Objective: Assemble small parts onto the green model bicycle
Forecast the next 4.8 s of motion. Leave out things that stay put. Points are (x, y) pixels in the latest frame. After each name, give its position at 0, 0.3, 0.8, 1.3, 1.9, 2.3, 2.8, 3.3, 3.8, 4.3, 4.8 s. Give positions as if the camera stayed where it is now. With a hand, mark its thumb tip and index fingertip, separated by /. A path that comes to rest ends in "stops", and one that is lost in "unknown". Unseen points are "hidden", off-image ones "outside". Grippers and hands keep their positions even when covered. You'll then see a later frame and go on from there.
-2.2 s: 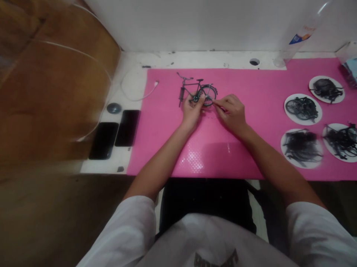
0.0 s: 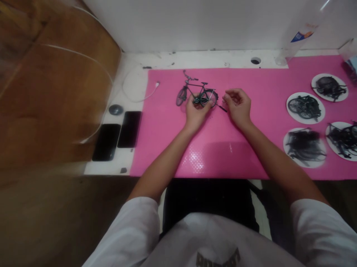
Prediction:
tiny metal bicycle part: (224, 98) (224, 97) (224, 98) (223, 97) (221, 99) (221, 99) (219, 102) (217, 103) stops
right hand: (225, 95)/(224, 92) (223, 96)/(224, 94) (226, 93)/(226, 93) (225, 94)/(225, 94) (220, 99)/(223, 95) (220, 99)/(222, 96) (214, 103)/(219, 98) (215, 103)/(215, 103) stops

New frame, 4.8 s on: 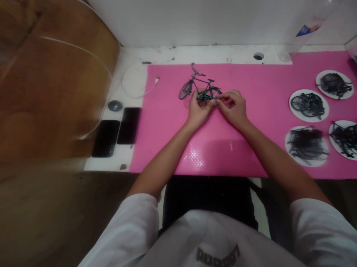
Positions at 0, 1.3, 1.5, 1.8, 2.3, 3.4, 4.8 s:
green model bicycle: (202, 90) (202, 89) (202, 89) (204, 90) (204, 90) (192, 83) (202, 88)
left hand: (218, 99)/(207, 91) (217, 98)/(205, 87) (218, 98)/(206, 87) (218, 101)/(207, 91) (217, 100)/(207, 89) (205, 88)/(195, 80) (215, 99)/(205, 89)
right hand: (214, 100)/(217, 99) (223, 93)/(222, 99) (222, 93)/(221, 99) (218, 96)/(221, 101) (218, 95)/(221, 101) (215, 110)/(215, 111) (217, 100)/(216, 99)

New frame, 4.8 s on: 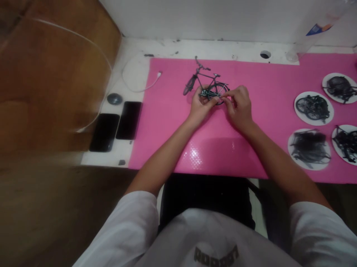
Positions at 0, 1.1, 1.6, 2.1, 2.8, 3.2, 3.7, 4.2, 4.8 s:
green model bicycle: (206, 85) (207, 87) (207, 85) (207, 87) (207, 87) (206, 87) (196, 83) (198, 85) (199, 85)
left hand: (220, 97)/(210, 87) (223, 96)/(213, 86) (223, 96)/(213, 87) (225, 97)/(214, 89) (225, 98)/(213, 90) (225, 98)/(214, 90) (216, 90)/(204, 83) (215, 92)/(205, 85) (217, 93)/(207, 88)
right hand: (222, 99)/(221, 97) (220, 99)/(221, 98) (219, 98)/(221, 98) (219, 99)/(221, 100) (220, 100)/(221, 99) (220, 99)/(221, 99) (220, 100)/(227, 102) (221, 97)/(222, 96) (218, 99)/(218, 98)

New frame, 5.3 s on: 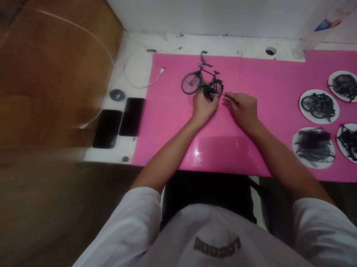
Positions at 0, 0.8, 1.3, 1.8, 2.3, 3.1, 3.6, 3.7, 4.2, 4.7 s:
green model bicycle: (204, 82) (208, 85) (207, 86) (205, 89) (206, 92) stops
right hand: (223, 98)/(222, 96) (230, 92)/(230, 100) (226, 95)/(227, 93) (227, 94)/(227, 94) (226, 94)/(227, 94) (226, 95)/(227, 93) (226, 96)/(227, 92) (225, 96)/(227, 92) (228, 93)/(228, 96) (226, 95)/(227, 96)

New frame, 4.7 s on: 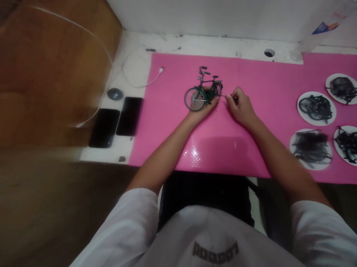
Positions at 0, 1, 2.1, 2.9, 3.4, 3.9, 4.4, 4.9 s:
green model bicycle: (204, 92) (202, 85) (211, 86) (210, 86) (208, 85) (215, 89) (215, 88) (213, 86)
small black screwdriver: (230, 97) (239, 87) (234, 92) (233, 92) (231, 94) (236, 92) (241, 89) (246, 85)
left hand: (222, 96)/(217, 88) (216, 93)/(210, 81) (221, 88)/(216, 89) (214, 81)/(213, 88) (205, 80)/(211, 83) (220, 86)/(218, 90) (221, 86)/(219, 90) (223, 92)/(218, 82)
right hand: (224, 95)/(225, 97) (240, 87)/(229, 90) (225, 94)/(228, 98) (234, 90)/(228, 95) (233, 90)/(227, 96) (235, 94)/(230, 91) (237, 92)/(229, 94) (232, 92)/(228, 86)

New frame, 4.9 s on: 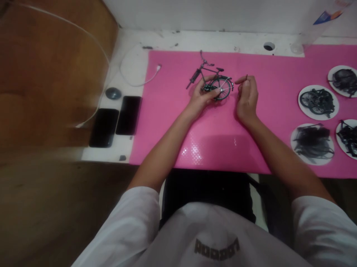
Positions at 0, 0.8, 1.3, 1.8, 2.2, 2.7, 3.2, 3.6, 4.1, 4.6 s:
green model bicycle: (211, 82) (203, 79) (201, 79) (203, 79) (204, 80) (205, 81) (204, 81) (201, 82) (202, 83) (201, 80)
small black screwdriver: (245, 80) (234, 91) (235, 89) (235, 90) (235, 90) (236, 89) (234, 91) (231, 90) (230, 91) (234, 83)
left hand: (222, 88)/(216, 78) (220, 86)/(210, 73) (217, 88)/(209, 73) (218, 89)/(208, 74) (219, 89)/(210, 74) (220, 89)/(212, 76) (221, 87)/(212, 76) (219, 89)/(210, 75) (219, 90)/(214, 79) (217, 87)/(208, 73)
right hand: (231, 87)/(227, 82) (222, 89)/(224, 89) (228, 89)/(227, 80) (231, 89)/(226, 85) (230, 89)/(228, 85) (231, 90)/(229, 87) (228, 91)/(225, 89) (225, 90)/(223, 88) (226, 87)/(226, 93) (240, 82)/(230, 87)

